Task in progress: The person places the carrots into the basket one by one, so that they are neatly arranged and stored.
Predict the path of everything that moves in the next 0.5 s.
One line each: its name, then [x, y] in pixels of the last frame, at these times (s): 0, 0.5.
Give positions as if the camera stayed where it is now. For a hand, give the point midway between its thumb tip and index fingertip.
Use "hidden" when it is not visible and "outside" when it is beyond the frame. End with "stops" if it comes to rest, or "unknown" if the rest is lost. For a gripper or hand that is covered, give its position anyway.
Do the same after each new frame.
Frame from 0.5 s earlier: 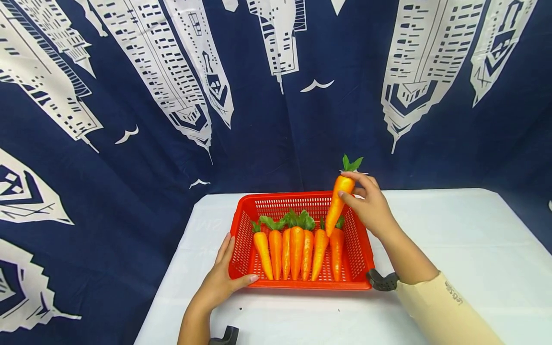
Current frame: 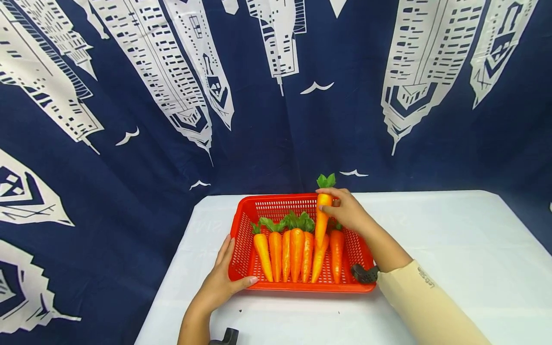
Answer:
orange carrot with green leaves: [323, 216] [314, 240]
right hand: [324, 200] [317, 226]

